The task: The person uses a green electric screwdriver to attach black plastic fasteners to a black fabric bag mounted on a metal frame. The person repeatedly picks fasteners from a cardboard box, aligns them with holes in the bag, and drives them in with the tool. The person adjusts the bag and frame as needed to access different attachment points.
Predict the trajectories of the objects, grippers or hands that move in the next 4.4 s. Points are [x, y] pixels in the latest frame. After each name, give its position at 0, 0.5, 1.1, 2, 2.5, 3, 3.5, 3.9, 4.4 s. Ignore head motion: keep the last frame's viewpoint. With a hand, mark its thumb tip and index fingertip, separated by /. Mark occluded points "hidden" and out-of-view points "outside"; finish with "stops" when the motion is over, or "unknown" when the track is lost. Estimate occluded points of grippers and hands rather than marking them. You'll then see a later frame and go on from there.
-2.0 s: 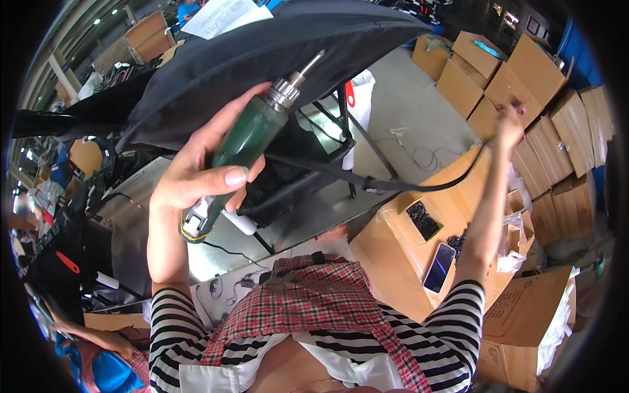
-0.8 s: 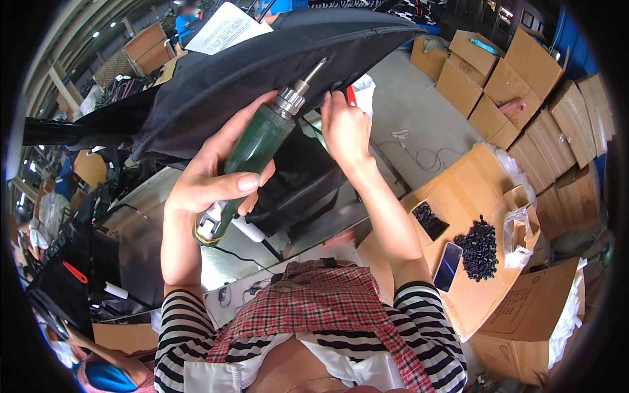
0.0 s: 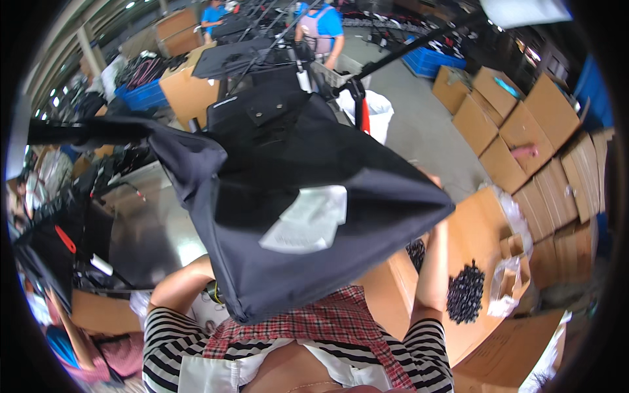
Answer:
green electric screwdriver: [214, 291] [248, 320] [221, 310] [238, 250] [244, 271] [253, 292] [285, 293] stops
black fabric bag on metal frame: [300, 182] [292, 173] [135, 237] [101, 230] stops
black fabric bag on metal frame: [241, 59] [241, 59] [241, 59] [240, 64] [276, 101] [302, 140] [297, 133] stops
left hand: [271, 290]/[278, 267] [268, 311]/[262, 286] [230, 305]/[221, 287] [245, 250]/[242, 249] [250, 279]/[251, 261] [257, 291]/[262, 283] [289, 300]/[289, 288] [294, 300]/[292, 288] [297, 299]/[293, 282]
right hand: [412, 182]/[406, 175] [371, 151]/[375, 147] [184, 172]/[182, 176] [291, 56]/[295, 66] [235, 147]/[247, 142] [270, 251]/[267, 229] [418, 258]/[419, 255] [409, 256]/[414, 253] [421, 241]/[420, 241]

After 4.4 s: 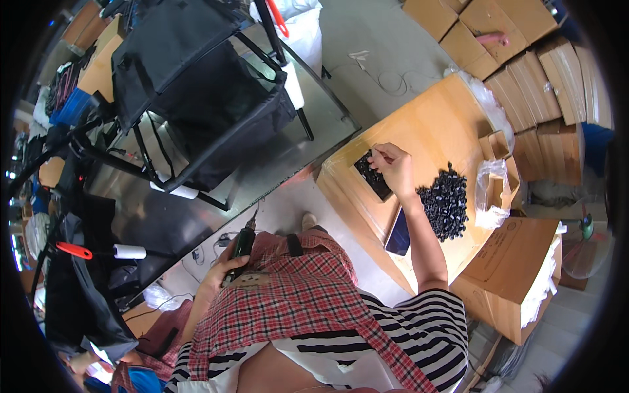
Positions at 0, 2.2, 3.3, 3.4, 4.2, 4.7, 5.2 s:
green electric screwdriver: [241, 250] [130, 247] [130, 258] [131, 258] [127, 268] [132, 265] [129, 262]
small black plastic fastener: [374, 153] [119, 162] [111, 173] [114, 167] [118, 182] [115, 183] [111, 187]
left hand: [247, 260]/[244, 236] [133, 287]/[133, 206] [133, 298]/[133, 217] [136, 298]/[132, 218] [132, 303]/[125, 227] [140, 304]/[129, 226] [131, 301]/[131, 222]
right hand: [373, 152]/[372, 152] [111, 153]/[116, 174] [111, 172]/[107, 173] [115, 170]/[109, 169] [117, 185]/[112, 179] [124, 189]/[107, 187] [121, 189]/[96, 186]

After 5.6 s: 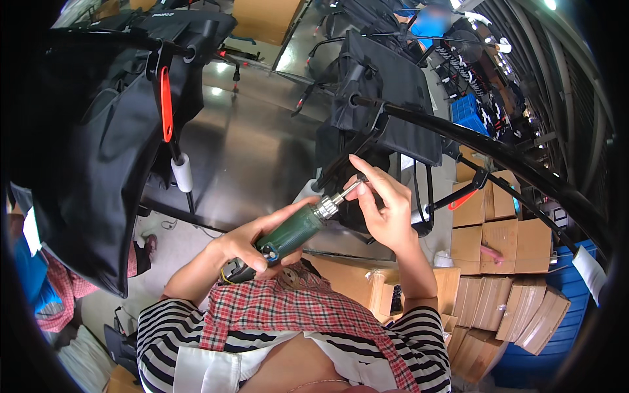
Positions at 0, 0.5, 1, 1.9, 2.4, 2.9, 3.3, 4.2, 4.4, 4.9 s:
green electric screwdriver: [288, 234] [286, 232] [280, 227] [289, 192] [307, 224] [264, 271] [253, 283] [333, 293] [336, 297] [329, 296]
small black plastic fastener: [362, 178] [365, 174] [352, 188] [321, 206] [330, 237] [288, 264] [267, 277] [409, 306] [408, 303] [405, 297]
left hand: [265, 274]/[313, 201] [262, 271]/[310, 201] [278, 269]/[290, 183] [311, 218]/[310, 205] [323, 249]/[323, 242] [277, 291]/[276, 284] [265, 300]/[263, 293] [331, 316]/[341, 275] [335, 319]/[346, 279] [332, 318]/[337, 278]
right hand: [360, 187]/[354, 157] [361, 183]/[350, 158] [345, 198]/[338, 172] [322, 217]/[315, 192] [335, 247]/[331, 235] [270, 305]/[263, 301] [276, 283]/[272, 275] [409, 306]/[412, 304] [406, 304]/[407, 303] [382, 297]/[383, 293]

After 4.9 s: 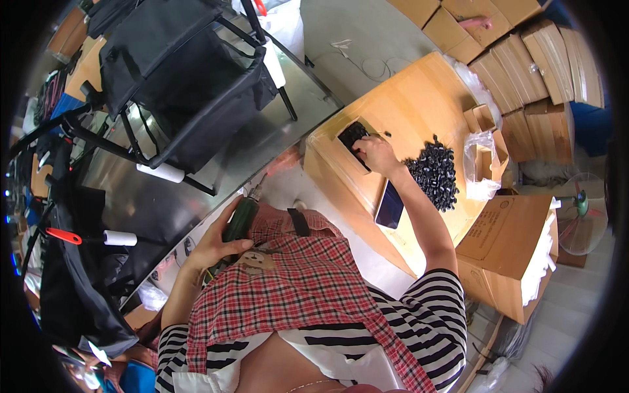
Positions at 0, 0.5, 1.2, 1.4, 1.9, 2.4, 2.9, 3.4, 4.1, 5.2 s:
green electric screwdriver: [237, 224] [199, 218] [131, 224] [116, 234] [95, 228] [85, 181] [87, 166] [76, 206] [86, 288] [75, 254]
black fabric bag on metal frame: [187, 79] [187, 79] [187, 79] [187, 79] [167, 52] [64, 112] [64, 112] [76, 85] [197, 120] [75, 179]
small black plastic fastener: hidden [253, 88] [123, 130] [101, 145] [76, 168] [72, 124] [73, 111] [43, 158] [23, 244] [23, 192]
left hand: [252, 245]/[241, 197] [213, 252]/[205, 173] [145, 260]/[126, 184] [112, 272]/[118, 186] [101, 264]/[91, 198] [84, 213]/[89, 152] [85, 193]/[90, 137] [83, 231]/[69, 176] [104, 318]/[67, 254] [88, 291]/[57, 211]
right hand: [361, 155]/[357, 150] [255, 94]/[252, 84] [131, 132]/[116, 128] [109, 146]/[93, 146] [116, 58]/[115, 49] [112, 69]/[118, 76] [115, 62]/[114, 58] [71, 51]/[61, 51] [172, 136]/[192, 101] unknown

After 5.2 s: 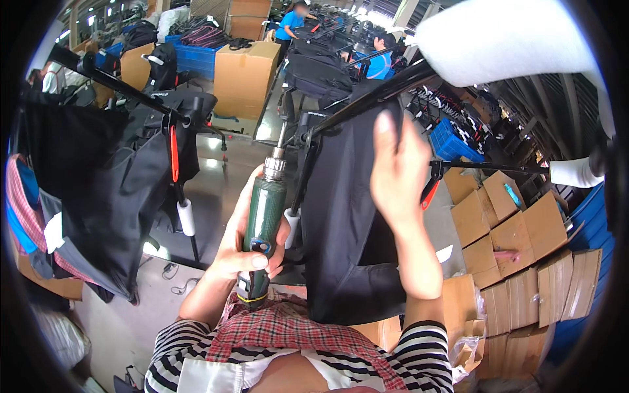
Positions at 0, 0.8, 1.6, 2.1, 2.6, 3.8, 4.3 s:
green electric screwdriver: [263, 221] [290, 227] [325, 232] [317, 285] [298, 275] [336, 285] [320, 285]
black fabric bag on metal frame: [354, 206] [360, 198] [378, 205] [363, 204] stops
small black plastic fastener: [287, 119] [349, 118] [381, 111] hidden hidden hidden hidden
left hand: [266, 262]/[261, 168] [298, 292]/[297, 169] [342, 281]/[337, 163] [292, 329]/[331, 254] [262, 324]/[324, 242] [329, 343]/[355, 241] [305, 343]/[346, 241]
right hand: [378, 122]/[383, 99] [369, 106]/[375, 81] [393, 117]/[384, 84] [455, 244]/[454, 240] [394, 310]/[397, 306] [407, 226]/[415, 214] [407, 226]/[416, 216]

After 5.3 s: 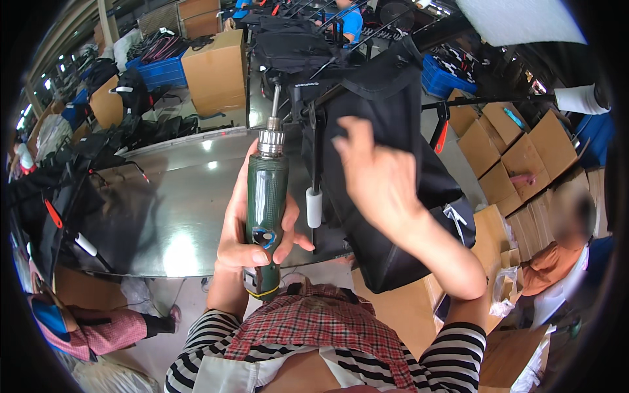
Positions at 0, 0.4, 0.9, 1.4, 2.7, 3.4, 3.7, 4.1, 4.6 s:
green electric screwdriver: [265, 206] [281, 201] [296, 181] [318, 122] [337, 199] [323, 209] [304, 274] [356, 248] [392, 223]
black fabric bag on metal frame: [388, 172] [399, 164] [409, 165] [414, 172] [394, 180] [400, 175] [371, 169] [382, 171] [380, 163]
small black plastic fastener: [278, 82] [278, 74] [281, 38] outside [350, 91] hidden hidden hidden hidden
left hand: [265, 255]/[258, 142] [296, 240]/[258, 138] [323, 207]/[261, 114] [360, 138]/[271, 61] [378, 236]/[321, 145] [334, 250]/[320, 162] [321, 279]/[310, 250] [400, 228]/[389, 227] [416, 216]/[404, 209]
right hand: [344, 144]/[351, 129] [359, 87]/[353, 64] [351, 88]/[355, 77] [369, 93]/[371, 89] [362, 89]/[351, 67] [387, 106]/[382, 68] [462, 175]/[460, 174] [464, 185]/[448, 184] [354, 221]/[347, 213]

